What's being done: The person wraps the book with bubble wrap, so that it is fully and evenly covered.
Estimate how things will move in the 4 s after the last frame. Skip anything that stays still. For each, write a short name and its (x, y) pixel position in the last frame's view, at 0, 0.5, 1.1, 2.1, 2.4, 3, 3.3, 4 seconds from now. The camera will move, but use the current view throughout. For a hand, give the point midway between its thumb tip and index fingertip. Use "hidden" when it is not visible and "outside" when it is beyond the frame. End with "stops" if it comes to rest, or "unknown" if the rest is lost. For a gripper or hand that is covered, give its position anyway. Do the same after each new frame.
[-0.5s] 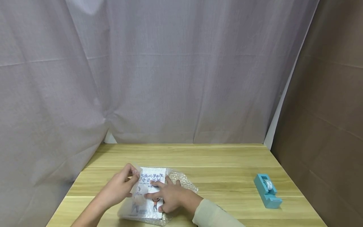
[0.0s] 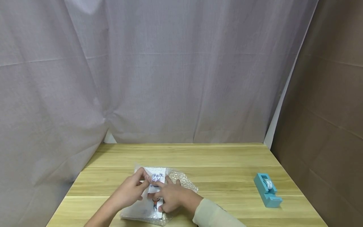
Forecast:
left hand: (157, 180) (161, 183) (160, 183) (163, 193) (164, 192) (165, 193) (166, 194) (167, 198)
right hand: (160, 204) (162, 206) (162, 206) (163, 207) (163, 207) (164, 206) (168, 200) (165, 192)

